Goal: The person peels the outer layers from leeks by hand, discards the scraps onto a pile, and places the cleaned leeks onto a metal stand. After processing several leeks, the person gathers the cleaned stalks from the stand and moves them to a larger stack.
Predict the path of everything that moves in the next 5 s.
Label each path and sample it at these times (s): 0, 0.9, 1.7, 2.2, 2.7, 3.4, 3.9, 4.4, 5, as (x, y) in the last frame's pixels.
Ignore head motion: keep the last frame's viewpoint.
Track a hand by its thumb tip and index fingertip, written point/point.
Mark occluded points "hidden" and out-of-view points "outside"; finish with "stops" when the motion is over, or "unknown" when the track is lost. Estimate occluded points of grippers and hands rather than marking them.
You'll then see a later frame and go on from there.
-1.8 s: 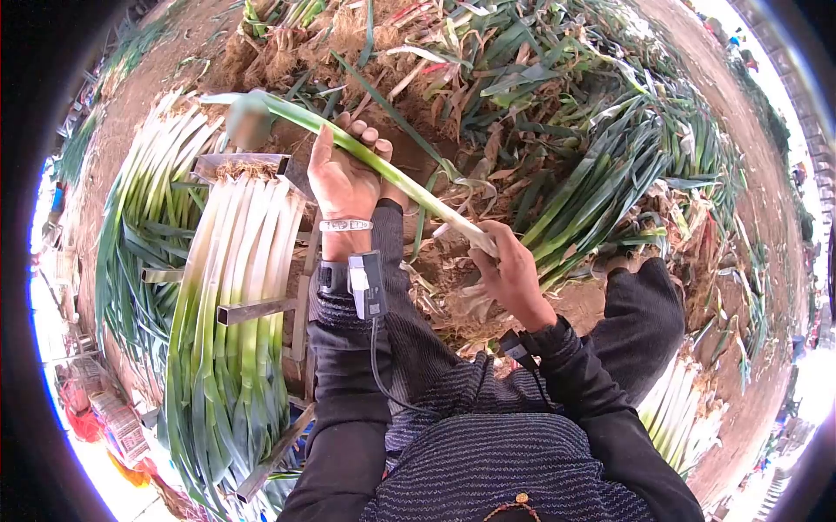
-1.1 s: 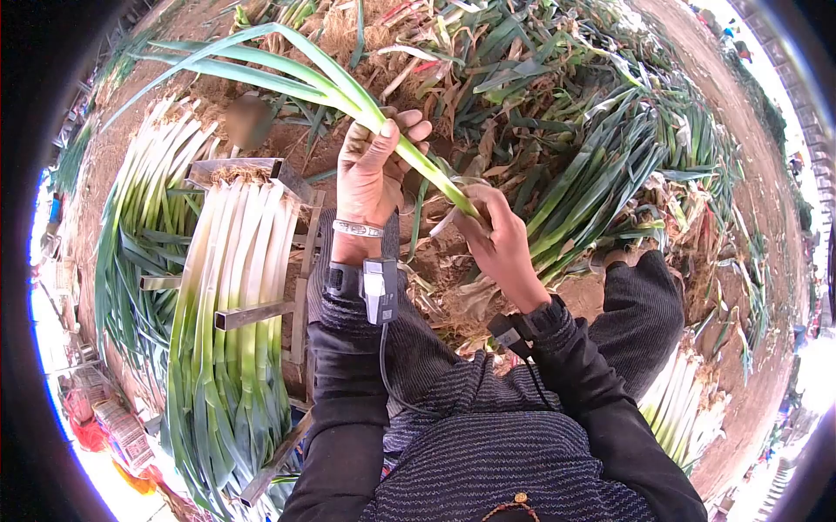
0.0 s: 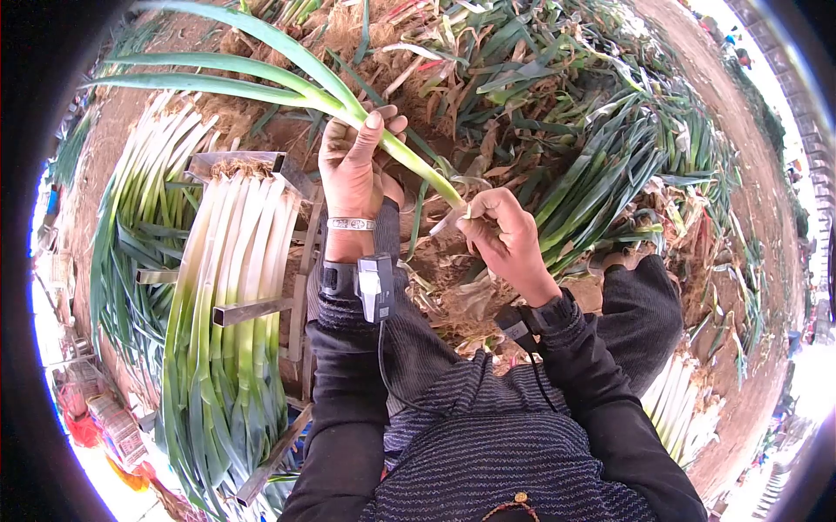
slender leek with curved white stalk: (398, 150) (383, 151) (381, 160) (369, 157) (373, 155) (378, 164) (380, 167) (379, 170) (368, 175)
left hand: (376, 116)/(370, 107) (350, 116)/(339, 110) (357, 127)/(348, 124) (324, 125)/(321, 113) (325, 128)/(330, 105) (320, 133)/(327, 106) (319, 133)/(329, 105) (318, 134)/(330, 104) (297, 137)/(303, 112)
right hand: (461, 225)/(475, 216) (522, 305)/(528, 297) (489, 264)/(493, 259) (504, 341)/(506, 329) (472, 231)/(483, 208) (483, 222)/(475, 229) (500, 208)/(485, 219) (504, 211)/(498, 217) (522, 334)/(524, 321)

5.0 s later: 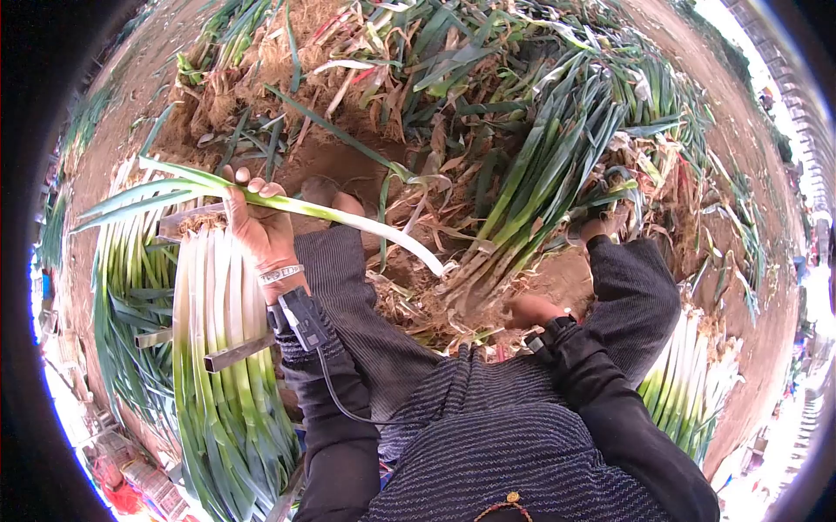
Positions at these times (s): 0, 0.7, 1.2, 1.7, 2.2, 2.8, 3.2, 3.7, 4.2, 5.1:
slender leek with curved white stalk: (300, 207) (362, 201) (355, 203) (325, 231) (308, 239) (322, 230) (341, 219) (342, 225) (336, 232) (316, 232)
leek with broad green leaves: hidden hidden (521, 242) (437, 247) (253, 278) (365, 240) (357, 189) (357, 195) (341, 194) (320, 197)
broad outer leek leaf: hidden hidden hidden hidden hidden hidden (369, 158) (379, 161) (392, 222) (434, 181)
left hand: (227, 191)/(230, 165) (333, 148)/(338, 136) (324, 152)/(328, 140) (290, 167)/(299, 160) (283, 173)/(300, 170) (307, 163)/(310, 162) (340, 167)/(332, 159) (333, 160)/(332, 152) (315, 170)/(312, 161) (279, 170)/(276, 155)
right hand: (506, 321)/(506, 308) (476, 271)/(476, 273) (501, 258)/(496, 260) (447, 234)/(430, 228) (243, 352)/(221, 330) (381, 288)/(358, 257) (378, 212)/(376, 197) (389, 213)/(390, 197) (446, 259)/(444, 243) (450, 172)/(452, 156)

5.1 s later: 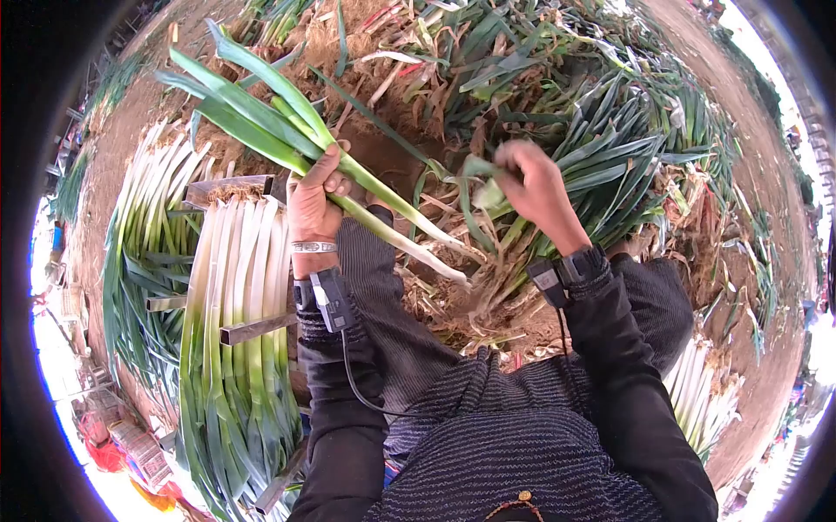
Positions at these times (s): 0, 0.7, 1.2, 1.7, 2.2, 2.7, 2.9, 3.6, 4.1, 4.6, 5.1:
slender leek with curved white stalk: (362, 217) (363, 211) (361, 212) (360, 213) (358, 214) (360, 221) (359, 213) (347, 215) (349, 209) (372, 209) (395, 208)
leek with broad green leaves: (370, 183) (368, 178) (367, 177) (365, 177) (363, 179) (365, 183) (365, 175) (356, 179) (357, 177) (380, 182) (407, 185)
broad outer leek leaf: (481, 183) (441, 171) (441, 171) (441, 171) (441, 171) (441, 171) (441, 171) (441, 171) (441, 171) (441, 171) hidden
left hand: (332, 149)/(329, 135) (336, 152)/(331, 133) (330, 153)/(329, 132) (326, 154)/(328, 134) (326, 155)/(329, 136) (327, 160)/(326, 142) (328, 153)/(326, 137) (301, 159)/(304, 144) (299, 156)/(299, 137) (342, 155)/(335, 147) (389, 147)/(381, 143)
right hand: (500, 176)/(503, 161) (470, 255)/(475, 237) (473, 248)/(477, 237) (471, 248)/(472, 235) (466, 244)/(469, 234) (467, 250)/(471, 238) (467, 248)/(472, 238) (523, 235)/(528, 234) (513, 239)/(516, 210) (520, 250)/(521, 244) (498, 239)/(500, 210)

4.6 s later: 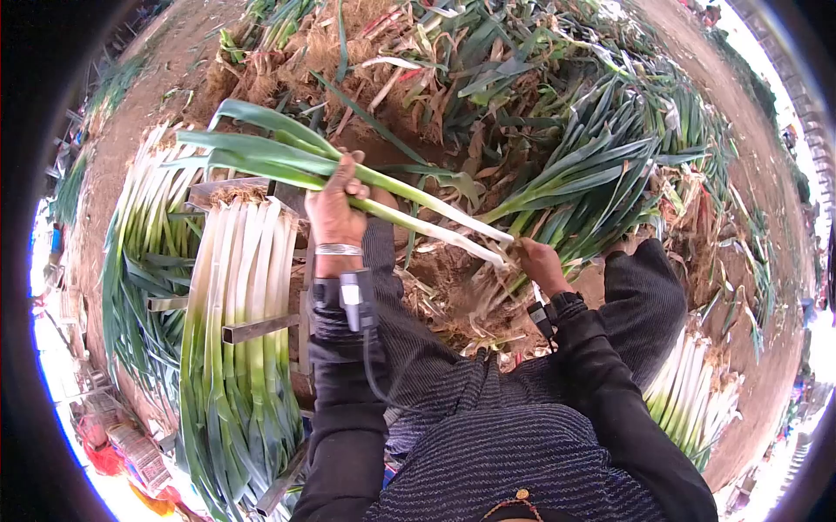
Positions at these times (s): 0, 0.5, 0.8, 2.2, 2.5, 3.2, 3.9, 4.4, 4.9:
slender leek with curved white stalk: (375, 209) (397, 207) (446, 216) hidden hidden hidden hidden hidden hidden
leek with broad green leaves: (383, 183) (410, 186) (466, 215) hidden hidden hidden hidden hidden hidden
unpeeled leek with dry sheath: (509, 206) (509, 206) (509, 206) (509, 206) (509, 206) (509, 206) (488, 183) (494, 176) (494, 176)
unpeeled leek with dark leaves: hidden hidden hidden hidden hidden hidden hidden (565, 238) (562, 263)
left hand: (346, 156)/(339, 149) (392, 149)/(384, 145) (481, 190)/(474, 187) (577, 294)/(586, 264) (527, 279)/(522, 257) (499, 278)/(485, 251) (464, 242)/(452, 216) (514, 280)/(511, 263) (533, 300)/(520, 284)
right hand: (519, 250)/(519, 245) (497, 238)/(499, 211) (448, 259)/(458, 223) (716, 309)/(718, 300) (665, 231)/(659, 216) (600, 228)/(597, 218) (601, 237)/(600, 226) (592, 240)/(591, 229) (593, 241)/(592, 226)

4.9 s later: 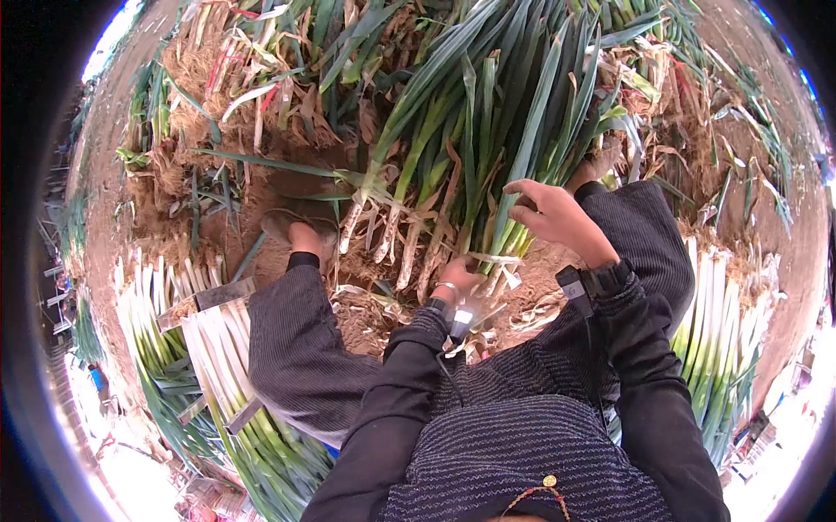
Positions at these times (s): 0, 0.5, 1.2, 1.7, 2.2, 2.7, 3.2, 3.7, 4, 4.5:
thick leek with fanned leaves: hidden hidden hidden (484, 196) (447, 206) (372, 251) (320, 260) (280, 284) (255, 294) (210, 327)
unpeeled leek with dark leaves: (494, 241) (468, 217) (390, 210) stops
short wilted leek leaf: hidden hidden hidden hidden hidden hidden hidden (258, 277) (226, 284) (331, 341)
left hand: (489, 277)/(474, 259) (454, 245)/(461, 242) (444, 236)/(430, 214) (482, 237)/(467, 223) (438, 227)/(441, 210) (365, 265)/(372, 230) (321, 277)/(319, 239) (250, 283)/(256, 248) (213, 280)/(218, 253) (161, 315)/(162, 282)
right hand: (515, 211)/(512, 188) (523, 192)/(524, 179) (512, 207)/(513, 189) (511, 214)/(511, 191) (493, 220)/(493, 200) (393, 243)/(380, 225) (312, 249)/(307, 233) (300, 290)/(289, 274) (283, 293)/(278, 282) (370, 326)/(371, 319)

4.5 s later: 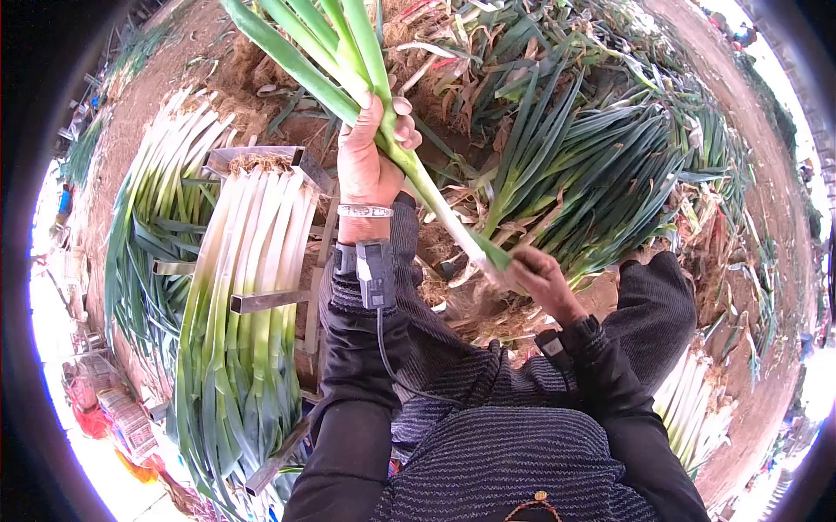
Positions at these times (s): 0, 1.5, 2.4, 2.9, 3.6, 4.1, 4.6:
thick leek with fanned leaves: (402, 157) (454, 155) (422, 154) (380, 155) (406, 157) (398, 152) (402, 150)
short wilted leek leaf: (491, 252) (459, 272) stops
long blue-green leek leaf: hidden (460, 75) (544, 110) (453, 185) hidden hidden hidden
left hand: (370, 98)/(389, 83) (445, 123)/(438, 107) (400, 109)/(399, 101) (338, 107)/(337, 98) (369, 107)/(363, 98) (372, 113)/(365, 105) (383, 116)/(369, 113)
right hand: (510, 265)/(506, 262) (469, 187)/(480, 171) (495, 203)/(492, 192) (525, 303)/(524, 294) (481, 251)/(488, 226) (472, 232)/(486, 220) (481, 233)/(488, 221)

